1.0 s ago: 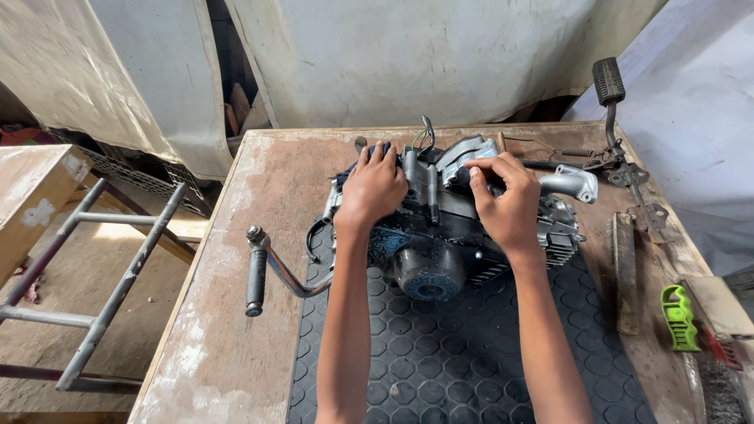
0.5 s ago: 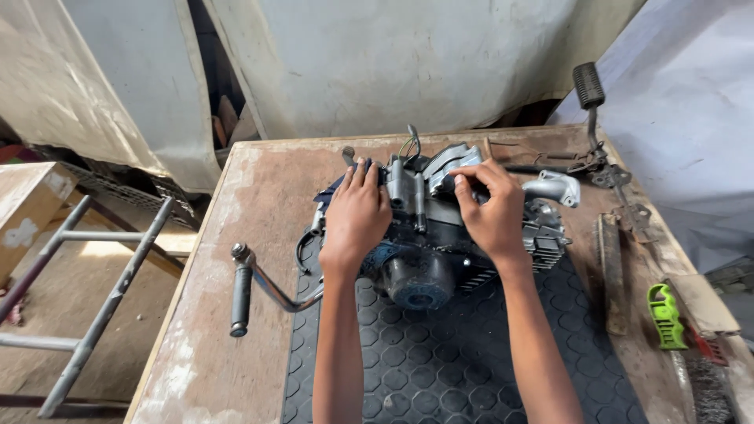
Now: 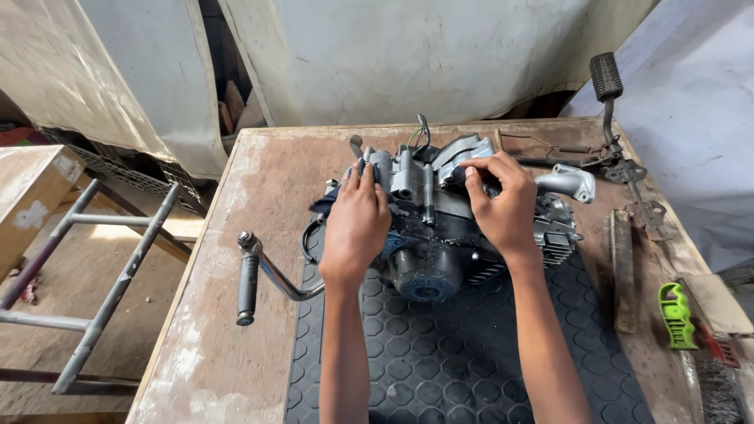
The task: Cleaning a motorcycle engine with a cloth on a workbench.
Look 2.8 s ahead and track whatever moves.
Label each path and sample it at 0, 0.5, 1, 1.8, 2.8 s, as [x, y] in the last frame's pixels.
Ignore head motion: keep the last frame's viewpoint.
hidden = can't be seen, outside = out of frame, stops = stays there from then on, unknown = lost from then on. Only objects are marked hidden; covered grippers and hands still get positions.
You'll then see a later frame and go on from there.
dark blue cloth: [335, 198] [336, 195] [353, 183] [344, 195] [358, 193]

